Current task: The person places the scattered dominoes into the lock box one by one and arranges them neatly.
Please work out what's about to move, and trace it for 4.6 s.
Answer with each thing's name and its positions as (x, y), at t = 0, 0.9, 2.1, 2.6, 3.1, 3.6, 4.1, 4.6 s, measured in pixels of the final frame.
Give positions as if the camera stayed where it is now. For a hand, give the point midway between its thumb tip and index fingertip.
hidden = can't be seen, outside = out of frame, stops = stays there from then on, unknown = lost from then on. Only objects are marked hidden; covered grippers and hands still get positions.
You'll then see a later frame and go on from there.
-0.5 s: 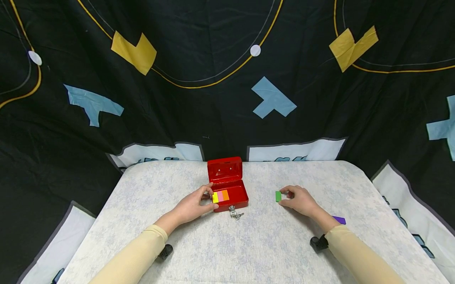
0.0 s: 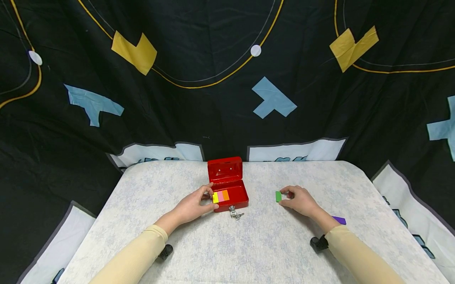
green domino: (278, 196) (278, 197) (276, 194) (271, 191) (265, 189) (258, 188) (253, 187) (247, 187)
right hand: (274, 196) (274, 196) (271, 194) (266, 191) (260, 189) (253, 188) (248, 187) (244, 187)

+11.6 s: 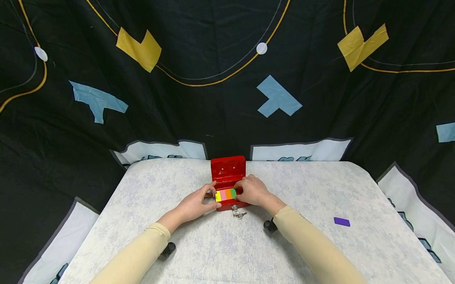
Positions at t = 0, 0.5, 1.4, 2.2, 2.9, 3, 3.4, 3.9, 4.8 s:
right hand: (230, 193) (229, 191) (245, 187) (271, 192) (288, 195) (291, 195) (299, 196) (313, 197) (338, 216)

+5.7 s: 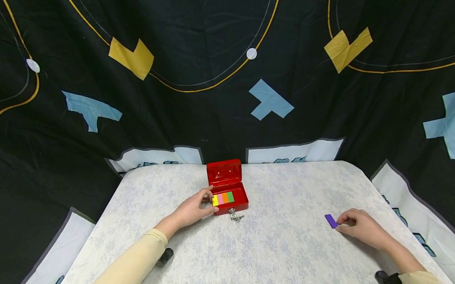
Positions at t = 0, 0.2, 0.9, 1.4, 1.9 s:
purple domino: (331, 221) (329, 219) (327, 219) (308, 207) (276, 192)
right hand: (329, 224) (325, 221) (320, 218) (302, 207) (272, 193)

